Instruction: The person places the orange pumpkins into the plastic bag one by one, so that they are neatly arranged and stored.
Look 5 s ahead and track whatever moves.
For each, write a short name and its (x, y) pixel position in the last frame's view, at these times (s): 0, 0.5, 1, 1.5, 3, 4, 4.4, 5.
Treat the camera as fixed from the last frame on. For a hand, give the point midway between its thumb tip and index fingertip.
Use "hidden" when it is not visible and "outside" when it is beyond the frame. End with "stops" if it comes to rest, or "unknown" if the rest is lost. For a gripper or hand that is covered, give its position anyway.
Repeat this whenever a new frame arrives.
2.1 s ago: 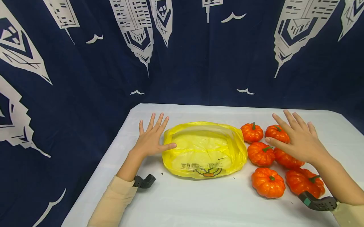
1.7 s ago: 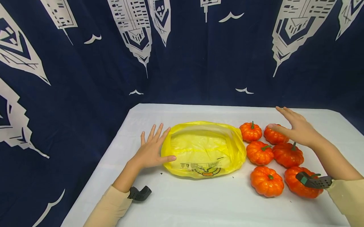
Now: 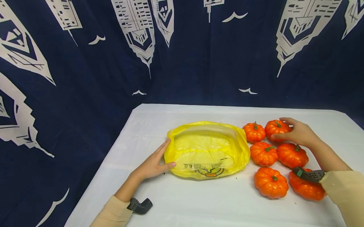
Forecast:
small orange pumpkin: (278, 131) (273, 124) (261, 122) (246, 122) (205, 139) (190, 140) (187, 139) (186, 138)
right hand: (280, 128) (276, 121) (263, 119) (249, 119) (207, 136) (192, 138) (190, 137) (189, 136)

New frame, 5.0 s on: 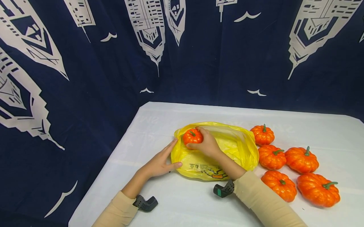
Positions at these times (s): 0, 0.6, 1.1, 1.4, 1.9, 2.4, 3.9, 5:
right hand: (196, 135) (195, 136) (197, 135) (199, 134) (205, 129) (215, 122) (264, 130) (312, 137)

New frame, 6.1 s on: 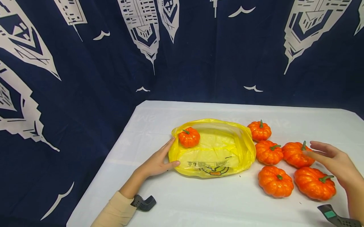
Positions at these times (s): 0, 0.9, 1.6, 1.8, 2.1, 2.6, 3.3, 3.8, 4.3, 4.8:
small orange pumpkin: (298, 155) (298, 154) (304, 151) (307, 149) (308, 145) (299, 139) (277, 134) (258, 134) (245, 135) (229, 137)
right hand: (315, 146) (308, 150) (316, 146) (320, 142) (320, 139) (310, 133) (286, 128) (266, 128) (253, 129) (235, 131)

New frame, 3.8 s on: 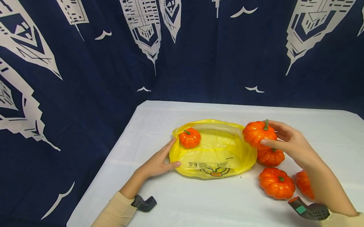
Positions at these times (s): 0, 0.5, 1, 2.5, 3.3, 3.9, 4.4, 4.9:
small orange pumpkin: (260, 135) (247, 136) (230, 137) (212, 134) stops
right hand: (268, 129) (254, 130) (237, 131) (218, 129) (216, 129) (220, 130) (223, 131) (233, 131)

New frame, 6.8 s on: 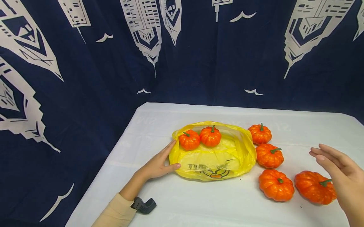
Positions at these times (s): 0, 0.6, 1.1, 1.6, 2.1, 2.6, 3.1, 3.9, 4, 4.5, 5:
small orange pumpkin: (315, 187) (315, 187) (315, 187) (315, 188) (315, 188) (317, 185) (314, 181) (294, 166) (291, 164) (275, 155) (261, 148)
right hand: (323, 150) (340, 167) (329, 173) (320, 178) (319, 180) (322, 176) (322, 173) (300, 160) (297, 158) (282, 150) (268, 143)

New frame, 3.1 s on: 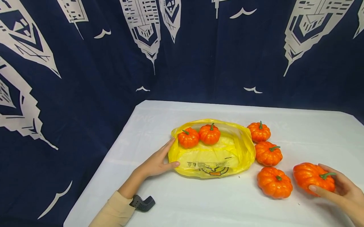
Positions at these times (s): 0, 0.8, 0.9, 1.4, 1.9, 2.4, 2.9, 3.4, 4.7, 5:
small orange pumpkin: (313, 178) (294, 163) (291, 161) (275, 153) (261, 146) (247, 141) (238, 140) (232, 139) (229, 133) (228, 133)
right hand: (320, 171) (298, 158) (295, 156) (281, 148) (267, 141) (251, 137) (242, 134) (236, 134) (235, 130) (235, 131)

